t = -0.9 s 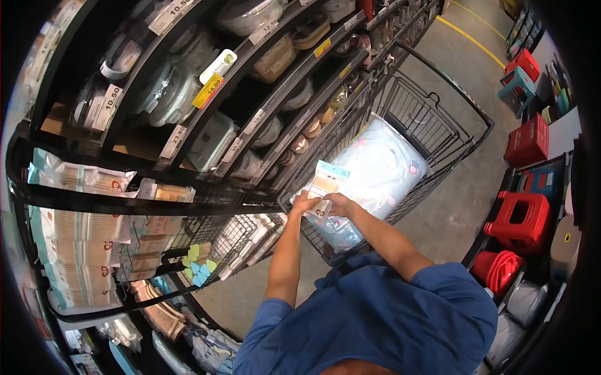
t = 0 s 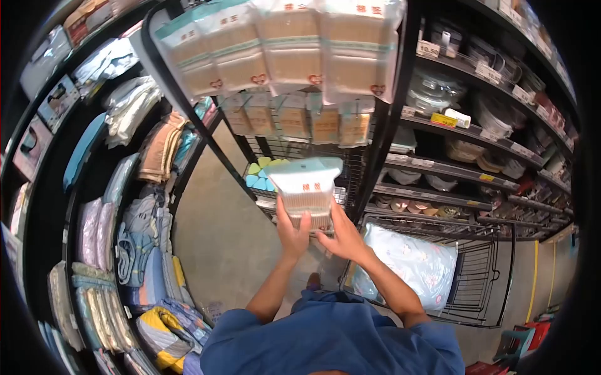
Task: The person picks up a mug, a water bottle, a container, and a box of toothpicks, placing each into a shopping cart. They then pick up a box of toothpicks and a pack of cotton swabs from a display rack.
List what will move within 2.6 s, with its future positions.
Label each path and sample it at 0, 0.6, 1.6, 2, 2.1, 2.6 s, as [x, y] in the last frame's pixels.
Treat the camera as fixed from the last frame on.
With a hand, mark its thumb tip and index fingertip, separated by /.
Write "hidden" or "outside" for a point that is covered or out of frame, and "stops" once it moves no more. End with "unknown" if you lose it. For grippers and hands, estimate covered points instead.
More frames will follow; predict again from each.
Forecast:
small toothpick pack with teal and white header: [390, 260] [374, 278] stops
large cotton swab pack with teal top: [306, 192] [270, 157] [265, 178] [289, 175] [292, 174] [293, 169]
left hand: [307, 212]/[281, 194] [271, 177]/[249, 158] [266, 202]/[249, 182] [263, 202]/[270, 175] [267, 201]/[271, 174] [274, 205]/[271, 170]
right hand: [317, 233]/[329, 192] [289, 203]/[297, 153] [284, 224]/[291, 178] [299, 227]/[307, 176] [302, 226]/[311, 176] [303, 222]/[321, 168]

